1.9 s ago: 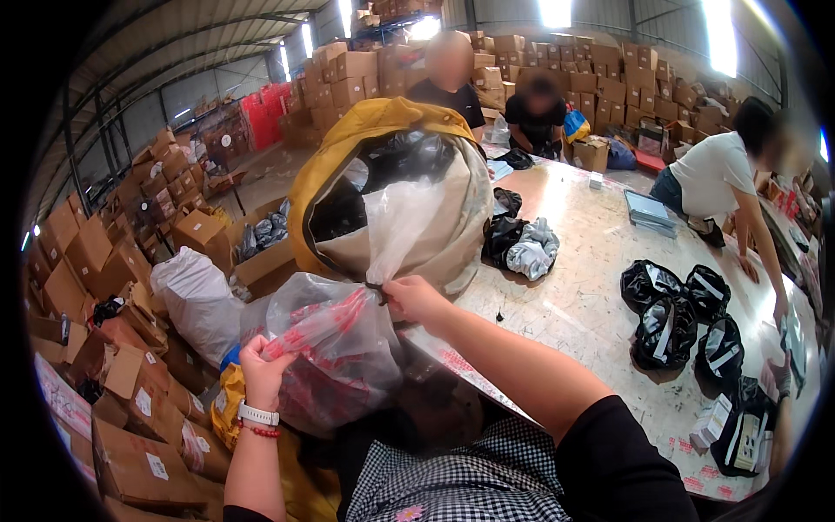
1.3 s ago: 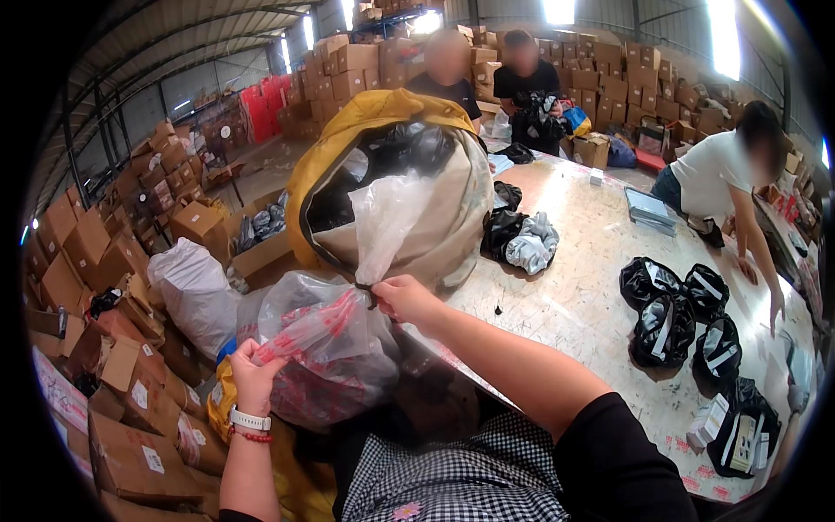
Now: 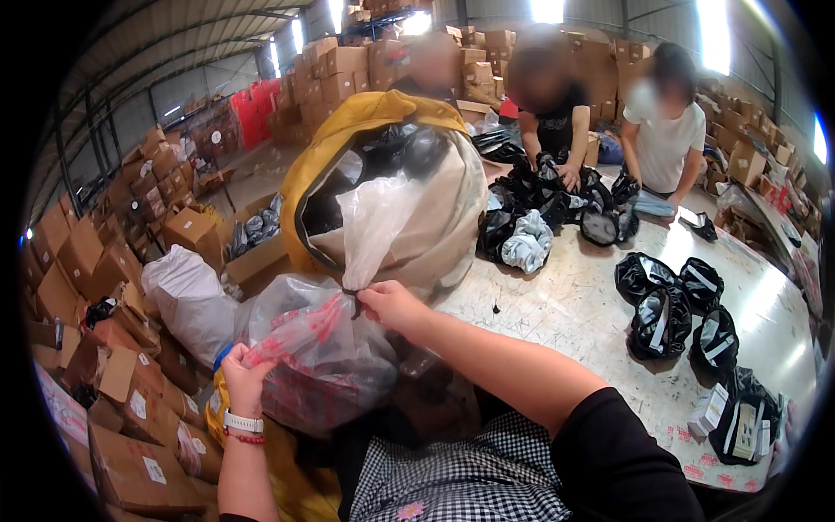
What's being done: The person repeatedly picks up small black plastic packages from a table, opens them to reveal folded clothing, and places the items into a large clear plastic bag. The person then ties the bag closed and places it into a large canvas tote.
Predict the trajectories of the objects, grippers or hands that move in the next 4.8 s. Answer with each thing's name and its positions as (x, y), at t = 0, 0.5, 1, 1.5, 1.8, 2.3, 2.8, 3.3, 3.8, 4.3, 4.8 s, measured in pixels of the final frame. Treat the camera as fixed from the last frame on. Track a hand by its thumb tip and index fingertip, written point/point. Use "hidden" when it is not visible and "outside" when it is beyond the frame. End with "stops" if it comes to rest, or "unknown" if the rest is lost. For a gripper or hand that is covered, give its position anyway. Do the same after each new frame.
clear plastic bag with red print: (320, 348) (283, 340) (272, 339) (274, 341) (271, 337) (261, 317) (265, 305) (265, 305) (263, 305) hidden hidden
left hand: (276, 360)/(257, 361) (227, 324)/(221, 320) (191, 324)/(185, 326) (188, 321)/(188, 329) (204, 348)/(179, 346) (299, 329)/(264, 302) (307, 314)/(276, 285) stops
right hand: (355, 291)/(356, 307) (391, 307)/(392, 312) (433, 253)/(418, 255) (506, 285)/(505, 271) (518, 296)/(526, 280) (531, 292)/(537, 276) stops

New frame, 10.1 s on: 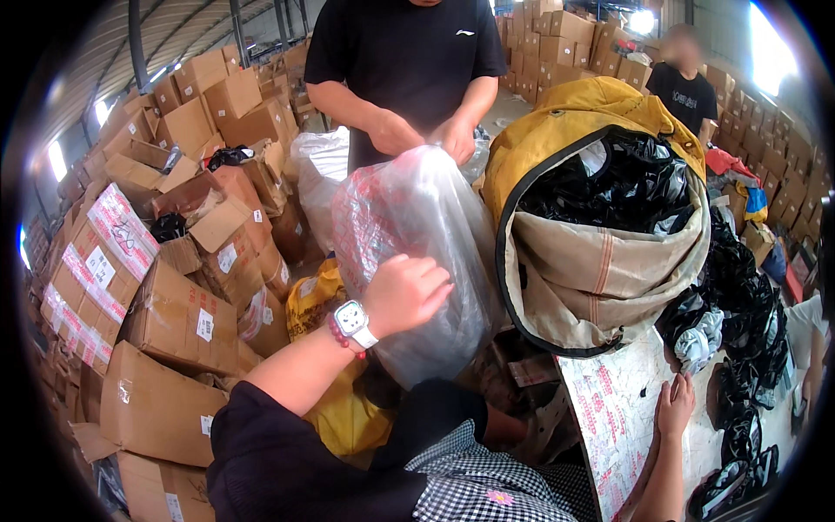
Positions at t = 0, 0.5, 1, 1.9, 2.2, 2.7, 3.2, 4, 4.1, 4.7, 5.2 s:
left hand: (444, 289)/(442, 281) (452, 362)/(444, 358) (445, 402)/(440, 401) (453, 403)/(446, 402) (453, 403)/(446, 402) (453, 403)/(446, 402) (454, 403)/(447, 402) (445, 260)/(433, 244) (449, 244)/(434, 225) (517, 384)/(514, 371) (533, 467)/(532, 458)
right hand: (668, 386)/(680, 377) (664, 389)/(677, 378) (660, 389)/(673, 377) (662, 392)/(674, 378) (663, 392)/(674, 380) (663, 392)/(675, 379) (664, 392)/(675, 379) (668, 389)/(676, 379) (669, 388)/(677, 378) (633, 425)/(641, 412) (516, 495)/(515, 492)

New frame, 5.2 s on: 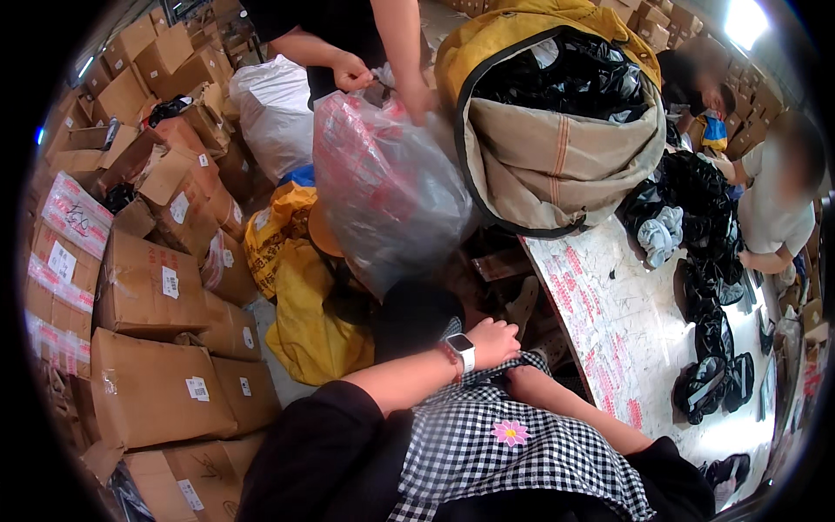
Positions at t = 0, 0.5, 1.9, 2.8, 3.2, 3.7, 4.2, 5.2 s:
clear plastic bag with red print: (389, 185) (389, 185) (389, 185) (385, 170) (379, 165) (371, 146) stops
red and black utility knife: hidden hidden (515, 256) (504, 172) (469, 145) (470, 186) (470, 208) (465, 210)
left hand: (515, 357)/(513, 349) (532, 342)/(526, 344) (493, 218)/(527, 225) (361, 77)/(356, 78) (355, 86)/(345, 78) (457, 153)/(483, 164) (445, 161)/(485, 173) (454, 182)/(480, 187)
right hand: (505, 388)/(503, 386) (511, 373)/(518, 369) (527, 274)/(504, 271) (519, 192)/(497, 181) (488, 158)/(466, 156) (476, 225)/(464, 198) (483, 262)/(466, 235) (479, 231)/(458, 216)

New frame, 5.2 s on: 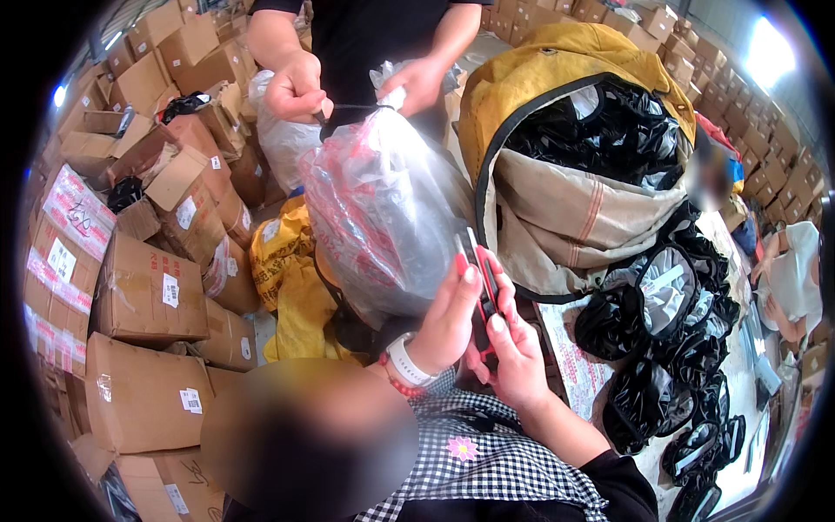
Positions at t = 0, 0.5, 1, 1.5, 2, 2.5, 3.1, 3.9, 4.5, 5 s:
clear plastic bag with red print: (384, 213) (393, 226) (385, 232) (384, 235) (381, 236) (389, 214) (389, 214) (389, 214) (418, 194) (394, 254)
red and black utility knife: (483, 294) (441, 148) (398, 129) (409, 143) (421, 159) (433, 175) (557, 405) (525, 471) hidden hidden
left hand: (475, 268)/(503, 272) (374, 112)/(363, 108) (373, 115)/(368, 125) (368, 124)/(366, 131) (374, 126)/(372, 135) (318, 125)/(317, 124) (483, 319)/(481, 289) (532, 419)/(547, 395) (393, 82)/(403, 90) (367, 316)/(360, 317)
right hand: (495, 316)/(474, 294) (439, 162)/(447, 159) (397, 149)/(408, 148) (385, 162)/(390, 157) (390, 173)/(404, 159) (431, 198)/(448, 199) (542, 432)/(547, 390) (524, 484)/(521, 458) (557, 429)/(551, 419) (530, 375)/(528, 358)

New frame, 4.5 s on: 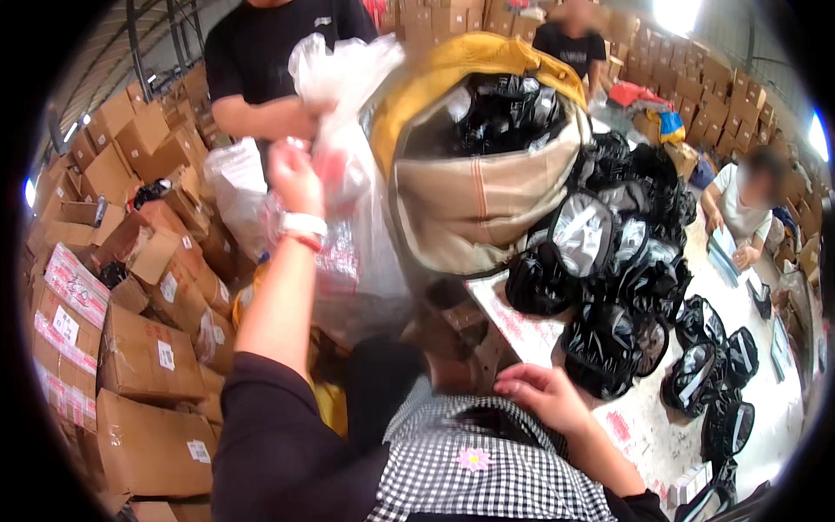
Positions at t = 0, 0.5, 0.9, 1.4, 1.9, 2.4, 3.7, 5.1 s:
clear plastic bag with red print: (342, 215) (329, 263) (329, 263) (310, 229) (291, 227) (320, 258) (302, 237) (311, 272)
left hand: (303, 135)/(312, 140) (333, 333)/(328, 336) (319, 335)/(331, 346) (311, 318)/(332, 306) (335, 316)/(351, 298) (341, 363)/(358, 364) (332, 313)/(360, 307) (370, 383)/(376, 385)
right hand: (512, 384)/(505, 378) (481, 346)/(473, 331) (406, 313)/(421, 285) (390, 281)/(384, 264) (369, 266)/(360, 251) (386, 266)/(387, 255) (371, 231)/(360, 217) (402, 310)/(395, 295)

